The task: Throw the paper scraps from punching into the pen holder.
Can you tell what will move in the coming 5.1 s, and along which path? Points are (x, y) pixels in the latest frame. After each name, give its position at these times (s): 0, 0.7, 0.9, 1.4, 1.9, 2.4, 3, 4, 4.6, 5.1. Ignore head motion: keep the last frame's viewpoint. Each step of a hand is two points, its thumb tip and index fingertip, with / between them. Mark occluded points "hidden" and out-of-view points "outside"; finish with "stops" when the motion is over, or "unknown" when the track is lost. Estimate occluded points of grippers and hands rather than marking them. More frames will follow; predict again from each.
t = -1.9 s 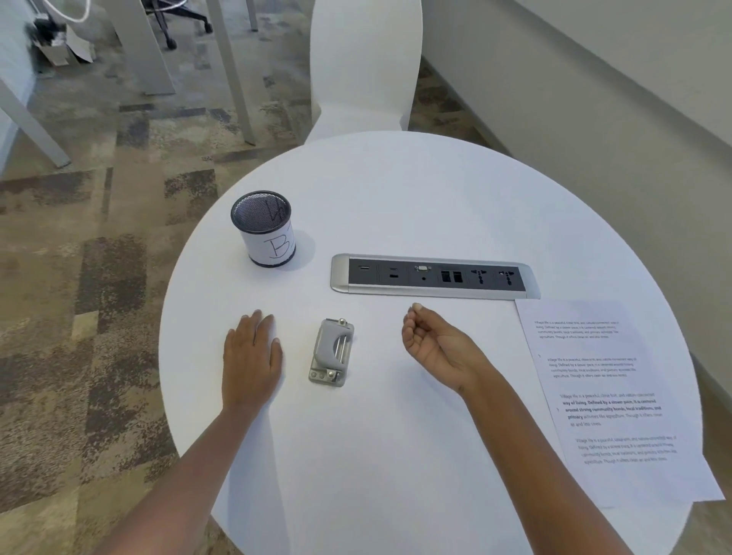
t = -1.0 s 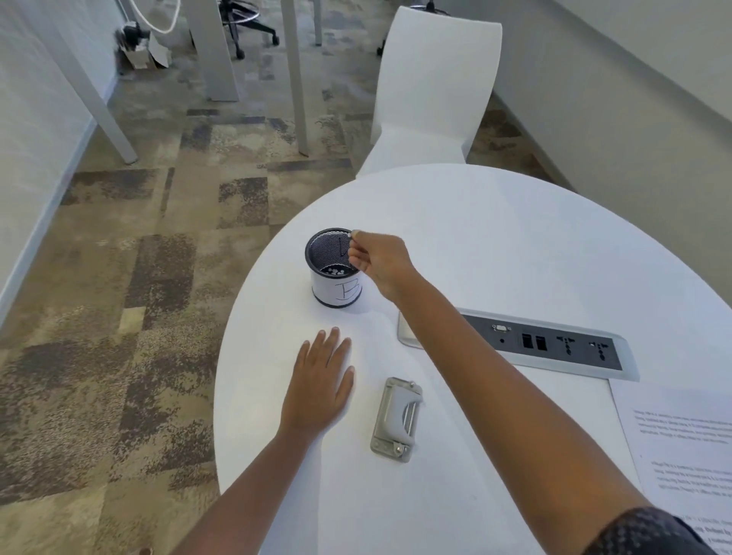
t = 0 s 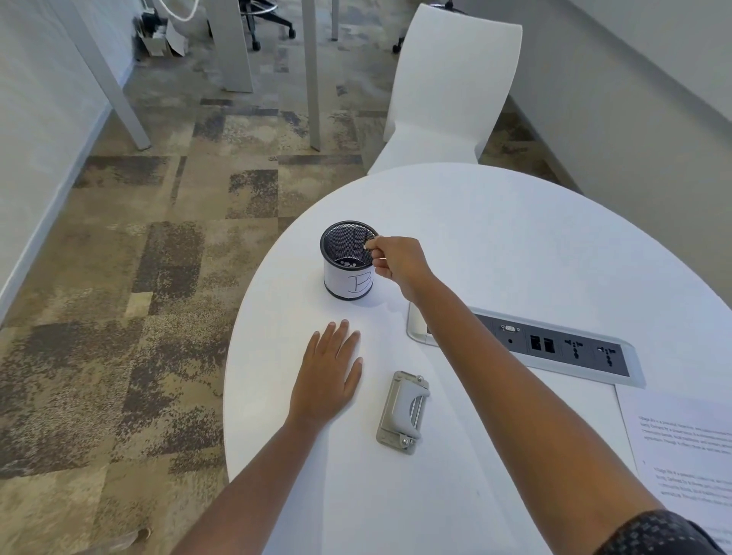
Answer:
tiny white paper scrap: hidden hidden hidden hidden hidden hidden hidden (514, 404) (408, 268) (364, 236)
left hand: (356, 360)/(351, 341) (355, 361)/(352, 342) (355, 361)/(352, 341) (355, 361)/(351, 341) (361, 375)/(353, 344) stops
right hand: (371, 245)/(364, 247) (358, 243)/(353, 233) (374, 240)/(369, 235) (477, 339)/(468, 340) (518, 425)/(508, 427) (520, 432)/(520, 450) (529, 451)/(514, 448) (512, 402)/(513, 406) (403, 266)/(405, 273) (365, 242)/(367, 247)

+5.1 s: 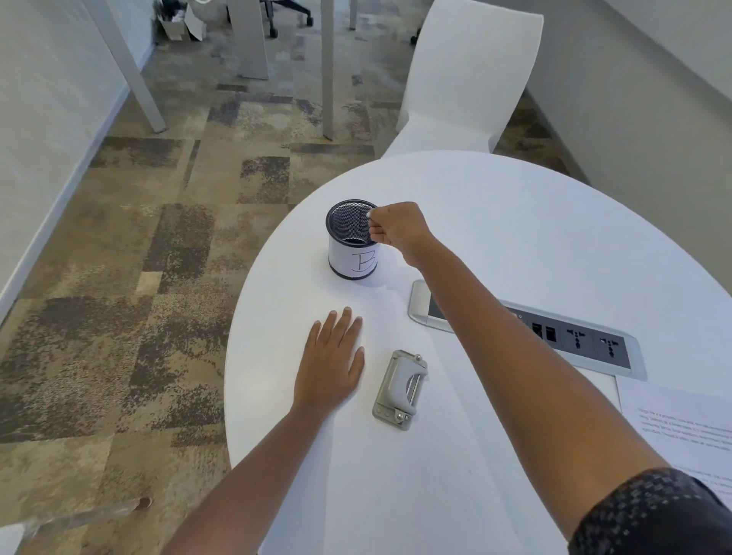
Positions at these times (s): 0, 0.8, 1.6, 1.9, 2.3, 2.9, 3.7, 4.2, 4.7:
tiny white paper scrap: hidden hidden hidden hidden hidden hidden hidden (403, 257) (372, 218)
left hand: (357, 351)/(354, 330) (356, 352)/(354, 327) (362, 366)/(355, 335) (364, 397)/(357, 363) (365, 414)/(356, 383) (368, 416)/(358, 381) (365, 414)/(360, 382) (366, 392)/(360, 363) (367, 387)/(363, 358)
right hand: (371, 220)/(372, 223) (382, 231)/(369, 225) (510, 386)/(497, 376) (532, 447)/(517, 434) (534, 532)/(525, 534) (542, 541)/outside (504, 375)/(500, 383) (412, 260)/(406, 275) (385, 221)/(381, 232)

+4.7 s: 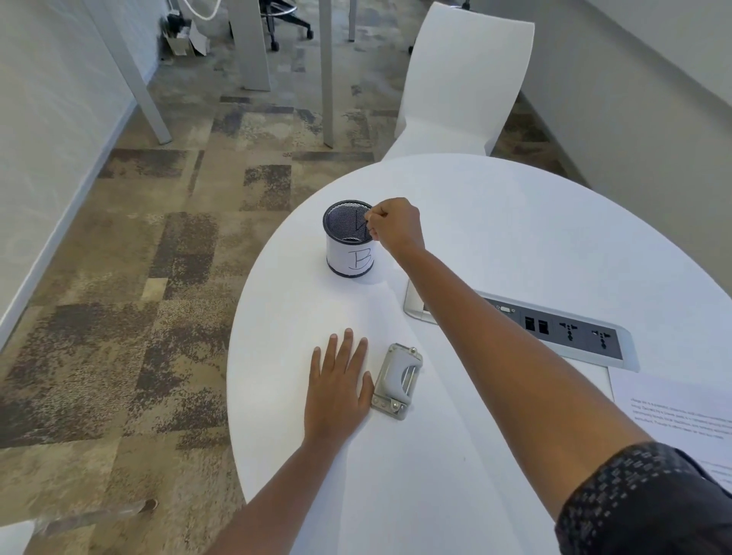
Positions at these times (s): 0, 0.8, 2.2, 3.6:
left hand: (364, 378)/(361, 352) (363, 376)/(359, 350) (366, 376)/(359, 343) (360, 348)/(358, 325)
right hand: (379, 219)/(376, 230) (474, 368)/(469, 378) (485, 418)/(479, 424) (379, 212)/(374, 216)

